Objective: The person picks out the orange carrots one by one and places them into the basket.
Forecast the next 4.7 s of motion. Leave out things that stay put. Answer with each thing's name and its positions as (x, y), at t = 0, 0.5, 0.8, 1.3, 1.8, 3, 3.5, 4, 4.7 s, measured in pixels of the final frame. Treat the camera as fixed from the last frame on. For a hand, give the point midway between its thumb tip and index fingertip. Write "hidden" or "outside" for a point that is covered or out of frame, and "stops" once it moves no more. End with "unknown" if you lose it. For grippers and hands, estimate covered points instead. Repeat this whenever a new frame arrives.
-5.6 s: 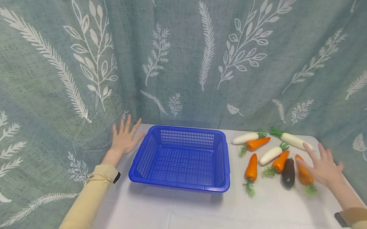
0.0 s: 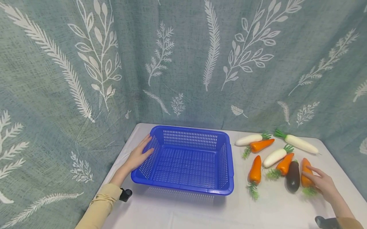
orange toy carrot: (307, 174) (306, 171) (304, 169) (300, 166) (293, 162) (272, 156) (265, 153) (256, 151) (242, 150)

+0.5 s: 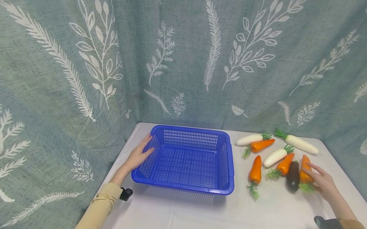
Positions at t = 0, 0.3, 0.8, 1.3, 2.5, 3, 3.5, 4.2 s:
orange toy carrot: (306, 171) (304, 169) (300, 166) (293, 163) (272, 156) (265, 153) (256, 151) (242, 150)

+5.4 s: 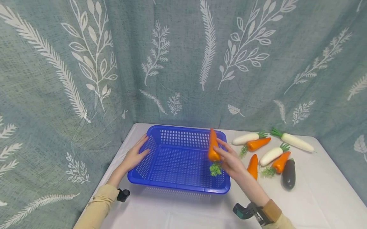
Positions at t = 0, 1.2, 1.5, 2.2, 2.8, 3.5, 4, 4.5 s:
orange toy carrot: (214, 148) (195, 156) (191, 156) (190, 164) (186, 166) (178, 165) stops
right hand: (208, 142) (188, 149) (183, 150) (182, 158) (177, 165) (171, 167) (172, 166) (173, 163)

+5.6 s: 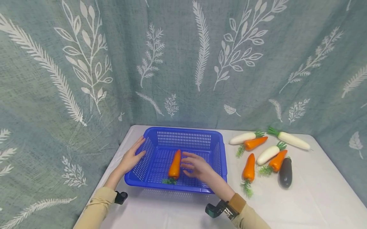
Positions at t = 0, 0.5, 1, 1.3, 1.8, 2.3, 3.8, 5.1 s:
right hand: (176, 155) (181, 153) (190, 152) (198, 149) (210, 144) (221, 143) (238, 158) (233, 163)

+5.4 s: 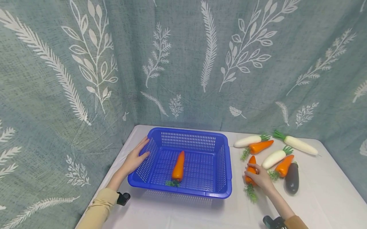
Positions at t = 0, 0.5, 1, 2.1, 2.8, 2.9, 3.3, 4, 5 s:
orange toy carrot: (251, 172) (251, 172) (251, 172) (254, 168) (260, 161) (260, 160) (260, 160) (252, 159) (240, 157)
right hand: (238, 166) (238, 166) (239, 166) (242, 163) (247, 153) (248, 152) (248, 153) (242, 152) (231, 149)

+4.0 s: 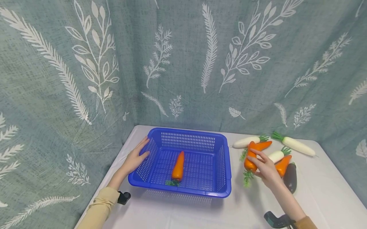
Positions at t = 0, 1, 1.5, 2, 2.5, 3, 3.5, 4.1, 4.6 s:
orange toy carrot: (251, 158) (240, 156) (234, 155) (227, 154) (220, 153) (214, 153) (208, 153) (201, 153) (194, 151)
right hand: (241, 152) (231, 149) (226, 148) (219, 147) (213, 147) (206, 147) (200, 148) (193, 147) (186, 146)

